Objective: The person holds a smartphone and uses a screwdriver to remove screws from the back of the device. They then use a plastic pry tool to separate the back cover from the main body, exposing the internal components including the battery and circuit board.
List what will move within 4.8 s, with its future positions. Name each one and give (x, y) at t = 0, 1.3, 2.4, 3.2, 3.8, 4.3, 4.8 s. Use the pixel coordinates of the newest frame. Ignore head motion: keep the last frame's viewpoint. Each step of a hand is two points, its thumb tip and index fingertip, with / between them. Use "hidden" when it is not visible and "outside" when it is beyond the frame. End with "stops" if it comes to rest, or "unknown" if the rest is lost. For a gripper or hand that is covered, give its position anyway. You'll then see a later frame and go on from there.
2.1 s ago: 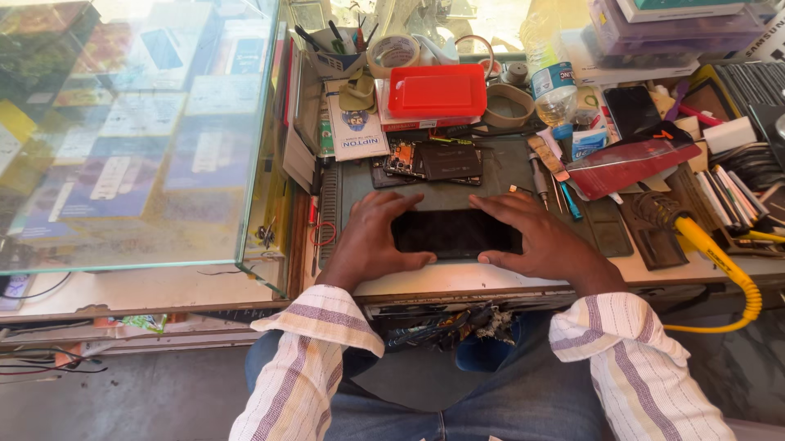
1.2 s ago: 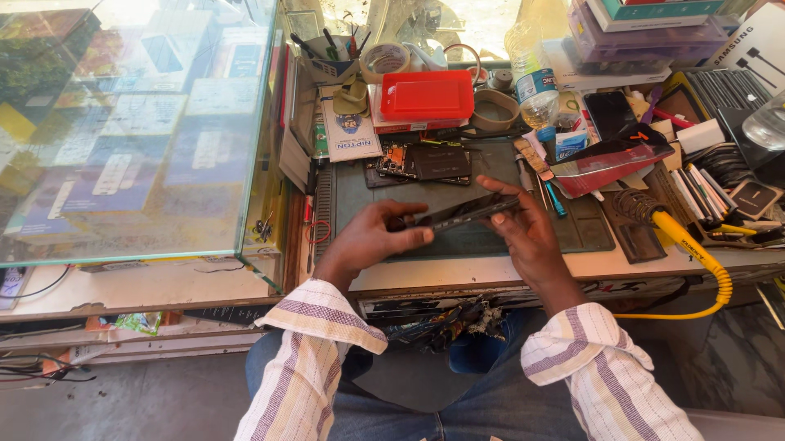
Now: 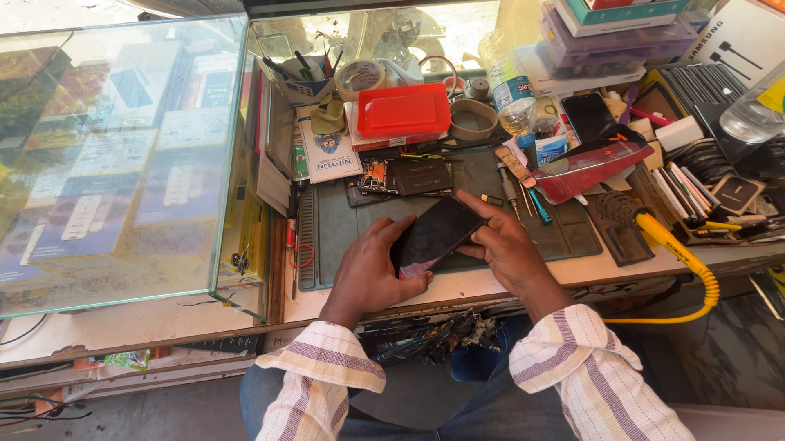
black smartphone: (437, 235) (433, 239) (436, 236) (412, 259) (413, 277) (433, 303) (431, 307)
dark plastic sheet with orange print: (591, 167) (591, 167) (591, 167) (590, 162) (542, 216) (551, 259) (534, 286)
left hand: (427, 279)/(409, 218) (424, 280)/(406, 216) (418, 279)/(418, 209) (421, 310)/(398, 242) (439, 305)/(413, 261) (476, 331)/(428, 279) (471, 327)/(417, 283)
right hand: (471, 231)/(457, 193) (470, 220)/(453, 202) (471, 224)/(456, 202) (555, 188)/(567, 183) (478, 265)/(478, 261) (468, 278)/(471, 276) (467, 284)/(470, 276)

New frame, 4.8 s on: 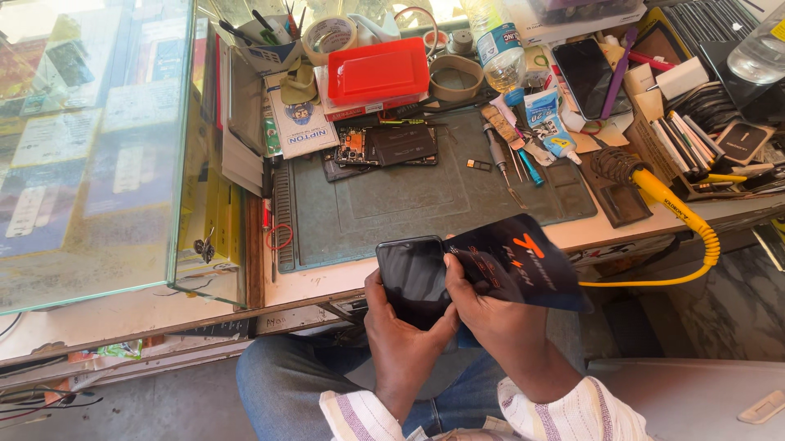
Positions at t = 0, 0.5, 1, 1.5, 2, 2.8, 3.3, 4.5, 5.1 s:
black smartphone: (415, 285) (419, 291) (429, 297) (445, 313) (456, 315) (419, 307) (393, 243) (392, 233) (397, 234)
dark plastic sheet with orange print: (515, 261) (508, 266) (477, 252) (381, 296) (387, 306) (622, 69) (616, 65) stops
left hand: (457, 305)/(400, 262) (457, 307)/(400, 261) (465, 313)/(408, 264) (479, 324)/(433, 275) (488, 339)/(441, 284) (448, 303)/(419, 255) (417, 232)/(403, 209) (380, 258)/(348, 195) (379, 257)/(351, 200)
right hand: (449, 261)/(452, 252) (459, 259)/(460, 247) (459, 255)/(451, 240) (446, 265)/(425, 244) (444, 259)/(436, 256) (591, 104)/(534, 116) (434, 280)/(429, 270) (443, 247)/(433, 200) (445, 247)/(437, 194)

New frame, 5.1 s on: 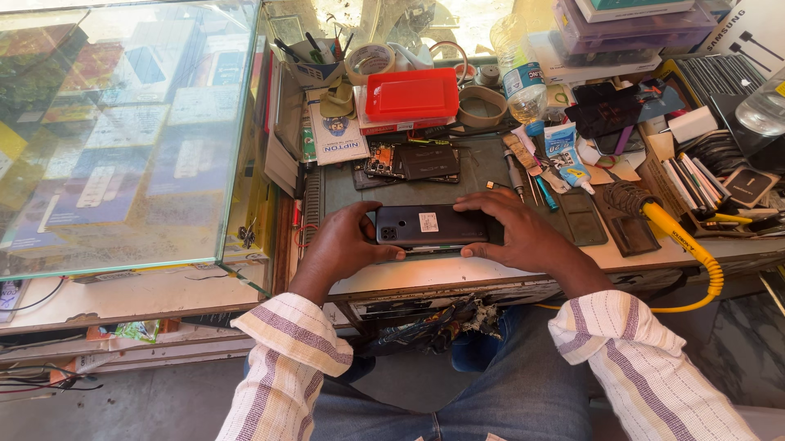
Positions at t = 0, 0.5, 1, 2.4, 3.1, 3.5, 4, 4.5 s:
black phone back cover: (432, 225) (434, 219) (437, 204) (453, 224) (415, 241) (417, 249) (420, 255) (426, 250)
small SIM card tray: (495, 186) (495, 186) (495, 186) (495, 186) (497, 188) (493, 188) (441, 251) (443, 256)
left hand: (400, 262)/(377, 207) (399, 239)/(377, 203) (381, 216)/(370, 192) (398, 207)/(399, 193) (364, 235)/(371, 226) (368, 241)/(375, 235) (374, 247)/(381, 239) (371, 241)/(383, 240)
right hand: (463, 258)/(459, 208) (468, 249)/(463, 207) (478, 224)/(471, 201) (509, 211)/(480, 242) (509, 194)/(513, 188) (492, 191)/(497, 185) (444, 256)/(447, 248) (460, 294)/(452, 224)

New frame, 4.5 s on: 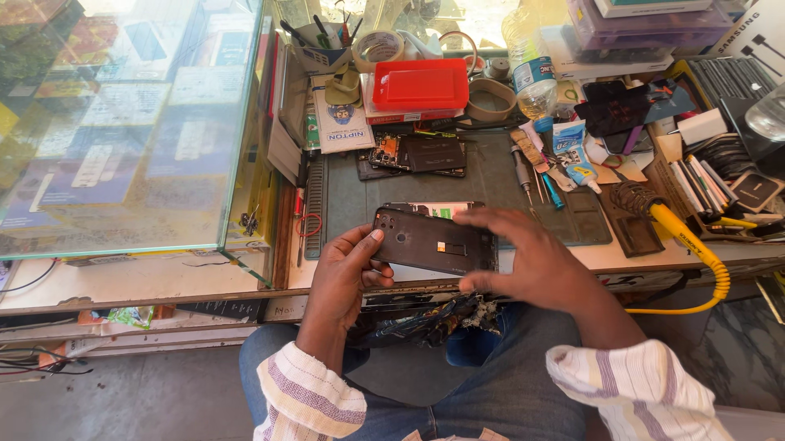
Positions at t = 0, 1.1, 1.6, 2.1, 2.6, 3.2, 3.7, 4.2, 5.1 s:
black smartphone: (435, 212) (430, 224) (435, 217) (437, 218) (442, 224) (448, 232) (437, 232) (426, 223) (421, 216)
black phone back cover: (434, 243) (422, 159) stops
small SIM card tray: (450, 249) (441, 163) stops
grey precision screwdriver: (522, 174) (522, 174) (522, 174) (519, 164) (549, 182) (531, 210) (512, 220) (506, 214) (506, 207)
left hand: (377, 232)/(388, 231) (423, 248)/(387, 198) (421, 244)/(387, 197) (420, 246)/(387, 199) (417, 240)/(383, 195) (411, 233)/(383, 192) (398, 249)/(372, 198) (392, 265)/(371, 205) (402, 248)/(387, 192)
right hand: (465, 288)/(460, 217) (450, 193)/(444, 135) (572, 176)/(571, 157) (511, 174)/(526, 166) (524, 188)/(554, 156) (502, 213)/(518, 167) (486, 224)/(499, 182) (488, 232)/(497, 198) (499, 222)/(529, 175)

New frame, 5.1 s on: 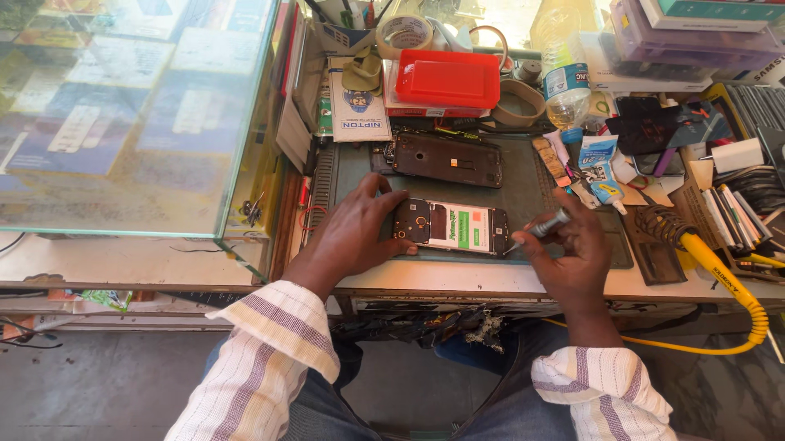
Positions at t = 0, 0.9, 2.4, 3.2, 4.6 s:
black smartphone: (450, 227) (455, 215) (453, 216) (457, 281) (478, 293)
grey precision screwdriver: (543, 227) (543, 210) (567, 221) stops
left hand: (413, 252)/(403, 191) (422, 222)/(402, 202) (407, 199)/(398, 180) (442, 301)/(470, 251) (504, 337)/(458, 245)
right hand: (518, 236)/(558, 191) (521, 203)/(547, 171) (498, 232)/(492, 210) (458, 370)/(479, 296) (500, 305)/(497, 271)

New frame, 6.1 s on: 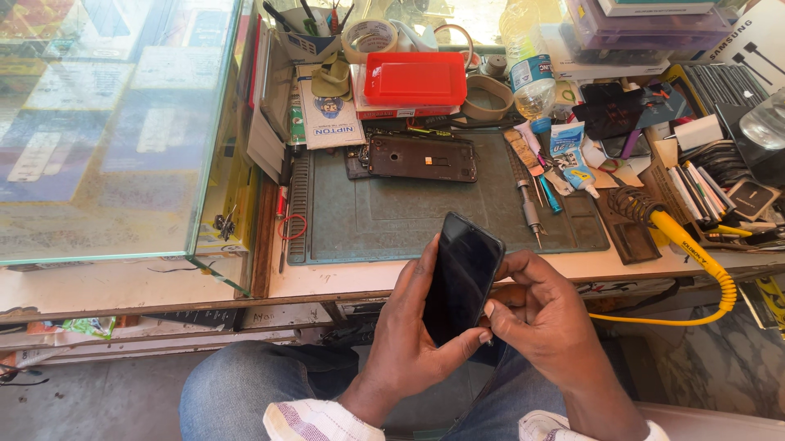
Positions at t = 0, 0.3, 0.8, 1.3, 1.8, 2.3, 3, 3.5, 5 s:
black smartphone: (462, 282) (465, 283) (464, 285) (466, 285) (446, 281) (437, 283) (428, 278) (434, 279) (441, 218)
left hand: (484, 337)/(433, 231) (481, 336)/(430, 231) (484, 339)/(432, 232) (486, 338)/(434, 232) (470, 312)/(428, 239) (441, 298)/(437, 247) (431, 291)/(450, 257) (428, 299)/(446, 255) (396, 239)/(383, 211)
right hand: (487, 307)/(489, 278) (488, 310)/(488, 279) (489, 312)/(486, 277) (491, 312)/(485, 271) (480, 310)/(473, 286) (462, 316)/(457, 289) (450, 321)/(454, 293) (438, 342)/(452, 280) (473, 249)/(455, 209)

